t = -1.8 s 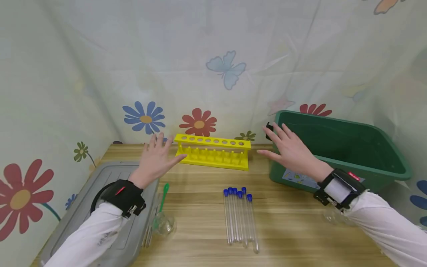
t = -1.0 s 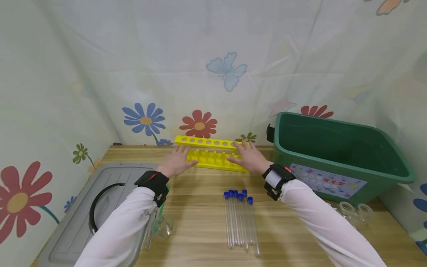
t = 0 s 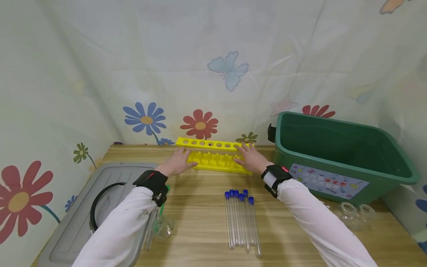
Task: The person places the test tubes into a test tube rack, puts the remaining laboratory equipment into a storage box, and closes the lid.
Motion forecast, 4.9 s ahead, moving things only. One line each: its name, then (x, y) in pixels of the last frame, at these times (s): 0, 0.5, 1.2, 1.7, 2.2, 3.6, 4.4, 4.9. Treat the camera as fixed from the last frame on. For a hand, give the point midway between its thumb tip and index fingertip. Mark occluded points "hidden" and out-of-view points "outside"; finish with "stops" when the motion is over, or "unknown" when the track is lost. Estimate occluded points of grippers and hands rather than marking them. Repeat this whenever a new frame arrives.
yellow test tube rack: (213, 155) (215, 162) (217, 170) stops
clear test tube with blue cap: (229, 220) (229, 220) (229, 220) (229, 220) (229, 220) (221, 219) (208, 183) (185, 154)
left hand: (199, 157) (199, 168) (201, 178) (216, 181) (230, 198) (226, 205) (211, 172) (188, 142)
right hand: (238, 153) (239, 159) (242, 157) (243, 158) (244, 158) (245, 156) (248, 155) (249, 156)

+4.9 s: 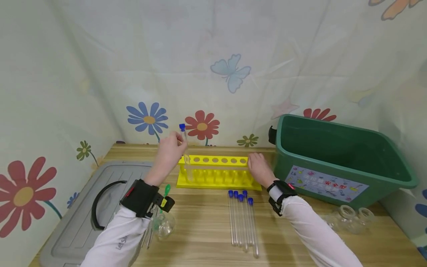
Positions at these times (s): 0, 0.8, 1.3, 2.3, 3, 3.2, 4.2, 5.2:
clear test tube with blue cap: (186, 154) (183, 142) (184, 144) (188, 155) (189, 159) (188, 160) (187, 162) (190, 158)
left hand: (189, 142) (187, 136) (188, 137) (192, 147) (192, 151) (192, 152) (190, 147) (217, 161)

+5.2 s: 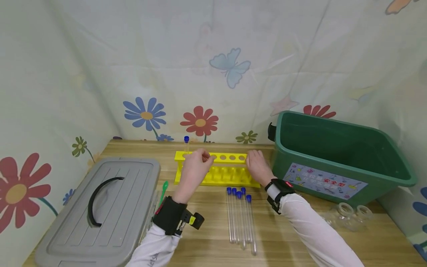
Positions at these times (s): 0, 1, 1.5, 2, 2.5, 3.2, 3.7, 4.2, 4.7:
clear test tube with blue cap: (230, 215) (230, 216) (229, 215) (227, 215) (225, 216) (219, 204) (208, 177) (198, 151) (194, 139)
left hand: (216, 158) (230, 190) (230, 194) (228, 196) (228, 197) (222, 185) (211, 160) (199, 134) (197, 127)

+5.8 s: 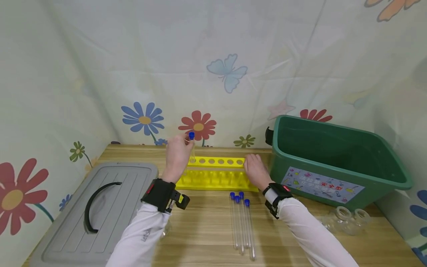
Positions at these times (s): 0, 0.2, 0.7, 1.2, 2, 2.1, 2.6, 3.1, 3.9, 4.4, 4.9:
clear test tube with blue cap: (193, 154) (193, 156) (192, 161) stops
clear test tube with blue cap: (234, 220) (234, 220) (234, 220) (234, 220) (234, 220) (234, 220) (234, 220) (234, 220) (235, 221) (230, 220) (225, 221)
left hand: (197, 140) (198, 142) (198, 148) (198, 150) (201, 157) (205, 160) (222, 174) (231, 188) (233, 196) (231, 196) (229, 196)

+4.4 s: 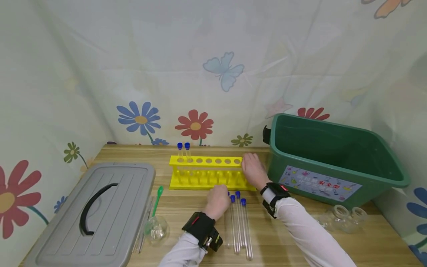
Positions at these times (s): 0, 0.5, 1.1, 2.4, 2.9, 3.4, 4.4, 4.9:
clear test tube with blue cap: (228, 220) (223, 220) (221, 216) (210, 180) (201, 154) (198, 144) (199, 152) (199, 158)
left hand: (229, 196) (226, 196) (226, 195) (211, 164) (204, 140) (201, 134) (204, 139) (206, 144)

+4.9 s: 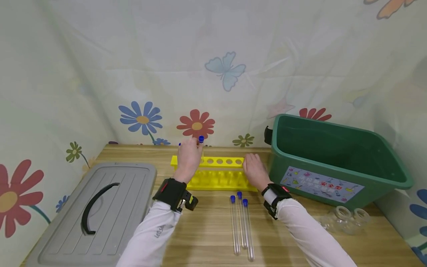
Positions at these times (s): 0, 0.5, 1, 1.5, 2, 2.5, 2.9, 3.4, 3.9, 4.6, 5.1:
clear test tube with blue cap: (235, 225) (235, 225) (235, 225) (235, 225) (235, 225) (235, 225) (235, 225) (235, 225) (234, 225) (228, 225) (228, 215)
left hand: (207, 144) (206, 148) (206, 152) (207, 156) (233, 166) (242, 184) (238, 193) (236, 198) (235, 199) (233, 201) (234, 193)

